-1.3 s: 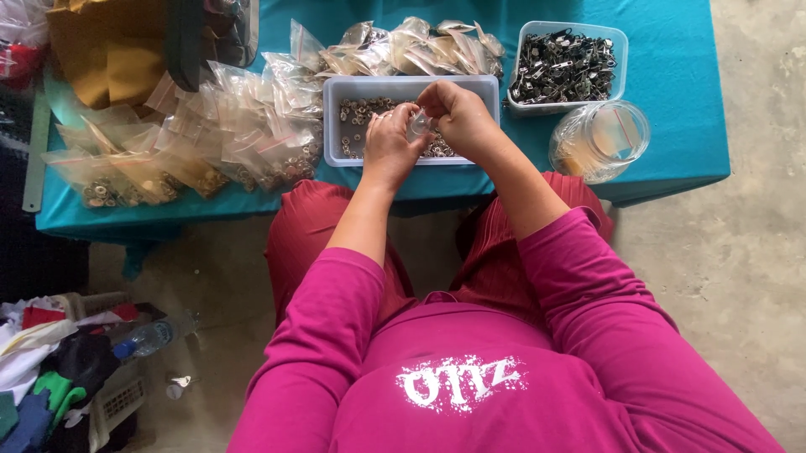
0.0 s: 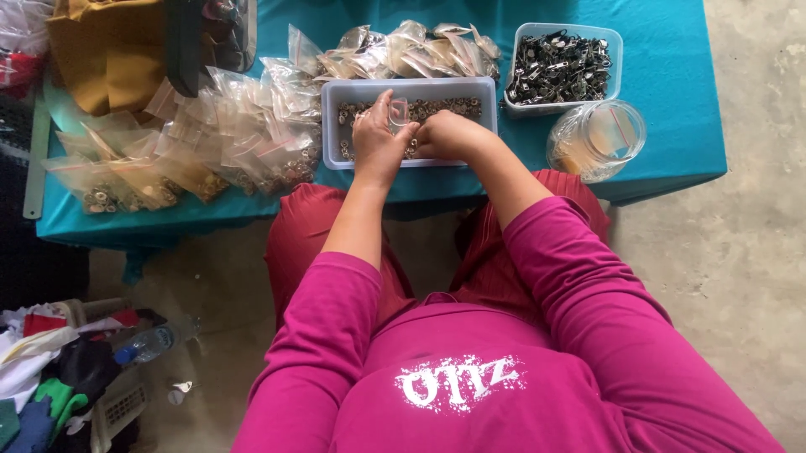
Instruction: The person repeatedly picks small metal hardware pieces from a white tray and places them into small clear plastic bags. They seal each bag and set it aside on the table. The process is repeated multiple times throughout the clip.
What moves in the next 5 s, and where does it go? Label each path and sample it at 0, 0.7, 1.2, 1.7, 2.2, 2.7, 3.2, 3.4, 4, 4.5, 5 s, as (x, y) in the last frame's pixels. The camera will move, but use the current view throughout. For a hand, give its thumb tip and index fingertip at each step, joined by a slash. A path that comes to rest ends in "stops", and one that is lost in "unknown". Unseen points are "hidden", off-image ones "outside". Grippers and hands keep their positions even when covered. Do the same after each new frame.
small clear zip bag: (398, 115) (408, 122) (413, 122) stops
handful of small metal rings: hidden hidden (442, 125) (446, 114) (434, 111) stops
left hand: (416, 126)/(391, 90) (421, 138)/(401, 99) (425, 139)/(409, 106) (427, 140)/(414, 111) (430, 140)/(417, 111) (429, 140)/(417, 111) (429, 139)/(418, 111) (430, 140)/(418, 112) (432, 141)/(410, 91) (431, 139)/(418, 107) (429, 139)/(420, 108)
right hand: (419, 149)/(420, 150) (443, 148)/(439, 142) (440, 131)/(433, 114) (442, 103)/(440, 93) (435, 115)/(426, 99) (432, 111)/(425, 102) (434, 117)/(426, 103) stops

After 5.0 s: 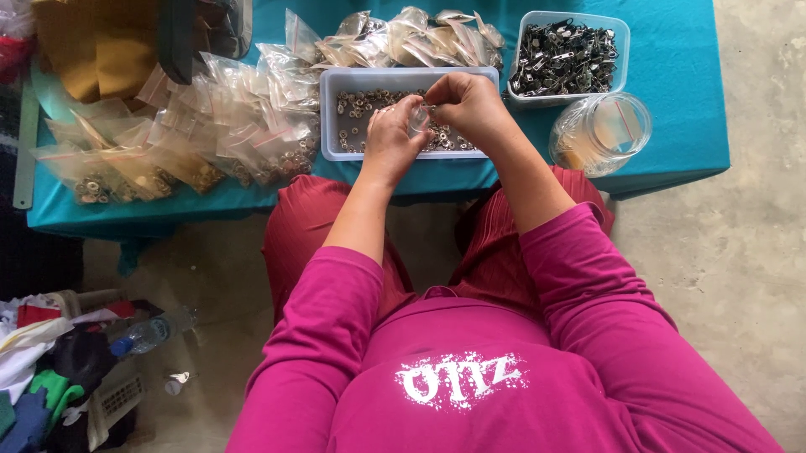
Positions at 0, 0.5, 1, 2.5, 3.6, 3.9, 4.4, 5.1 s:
left hand: (431, 134)/(423, 102) (432, 134)/(422, 102) (429, 127)/(420, 100) (431, 136)/(424, 98) (432, 134)/(423, 97) (431, 131)/(424, 96) (428, 134)/(425, 96) (437, 118)/(408, 63)
right hand: (434, 114)/(426, 101) (431, 112)/(424, 102) (436, 93)/(430, 90) (440, 113)/(429, 100) (429, 112)/(426, 98) (444, 108)/(425, 103) (446, 108)/(423, 89) (429, 115)/(420, 95)

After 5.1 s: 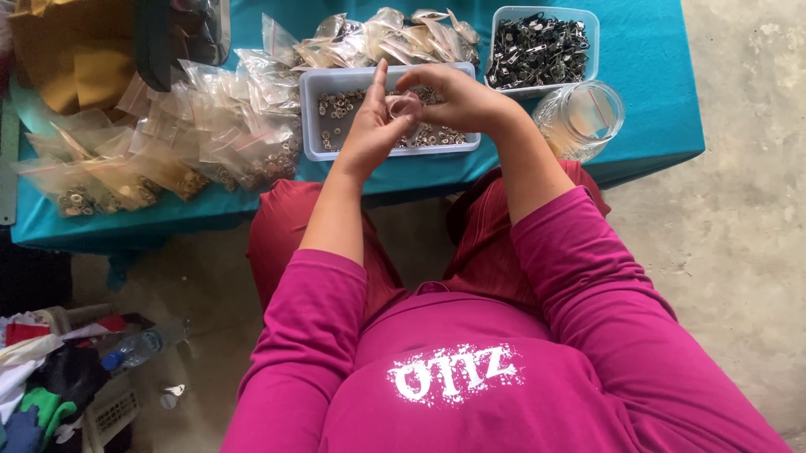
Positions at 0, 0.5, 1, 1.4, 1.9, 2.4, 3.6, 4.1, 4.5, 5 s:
small clear zip bag: (403, 108) (411, 99) (416, 108) (419, 157) (201, 183) (205, 175) stops
small clear zip bag: hidden hidden hidden hidden hidden hidden hidden (536, 169) (472, 356) (447, 322)
left hand: (414, 112)/(383, 61) (423, 125)/(424, 84) (430, 137)/(430, 122) (424, 148)/(428, 161) (204, 176)/(209, 174) (200, 177)/(160, 159) (359, 272)/(321, 221) (430, 263)/(409, 209) (471, 362)/(474, 305) (456, 330)/(448, 330)
right hand: (405, 109)/(396, 91) (413, 79)/(422, 71) (417, 90)/(423, 92) (433, 138)/(433, 129) (489, 159)/(489, 141) (498, 183)/(495, 167) (588, 101)/(597, 94) (555, 194)/(560, 189) (503, 361)/(503, 351) (492, 337)/(482, 330)

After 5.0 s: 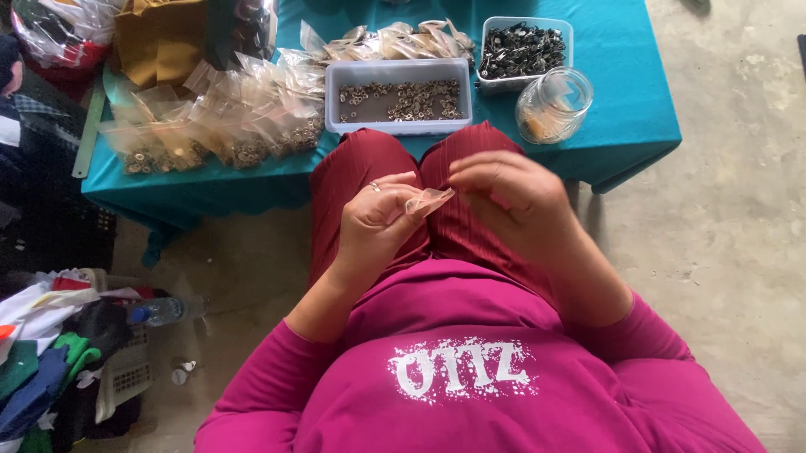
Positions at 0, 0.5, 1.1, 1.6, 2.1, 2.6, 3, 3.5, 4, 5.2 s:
small clear zip bag: (428, 201) (419, 188) (410, 172) (425, 178) (431, 219) (392, 137) (348, 42) (351, 42) (340, 44) (361, 51)
left hand: (435, 206)/(429, 210) (424, 188)/(416, 195) (423, 144)/(450, 129) (428, 199)/(456, 161) (429, 246)/(452, 230) (404, 142)/(419, 118) (346, 26)/(334, 15) (353, 27)/(338, 11) (339, 31)/(322, 17) (369, 40)/(350, 21)
right hand: (458, 192)/(449, 180) (435, 176)/(434, 188) (436, 152)/(430, 151) (427, 194)/(414, 194) (434, 221)/(420, 236) (454, 85)/(457, 101) (438, 109)/(442, 88) (445, 110)/(445, 108) (385, 120)/(385, 119) (397, 128)/(407, 99)

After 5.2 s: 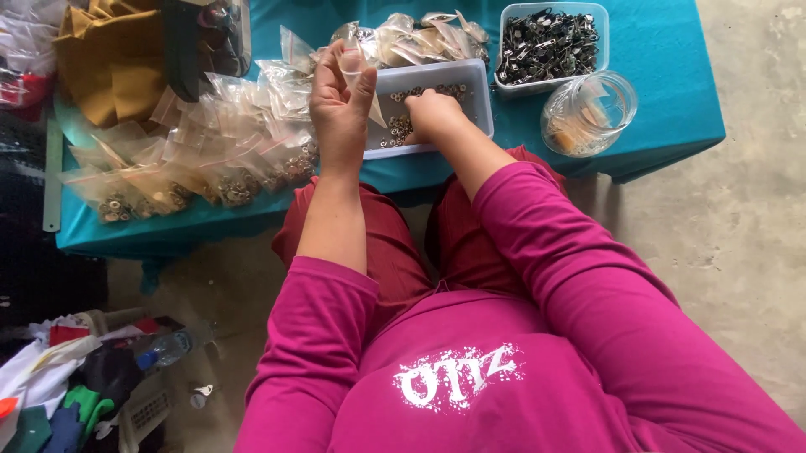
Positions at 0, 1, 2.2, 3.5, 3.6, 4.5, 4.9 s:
small clear zip bag: (360, 81) (392, 97) (398, 106) stops
left hand: (370, 70)/(343, 41) (401, 112)/(391, 85) (405, 120)/(396, 91) stops
right hand: (403, 146)/(412, 108) (420, 95)/(418, 86) (418, 97)/(411, 89) (418, 98)/(410, 84) stops

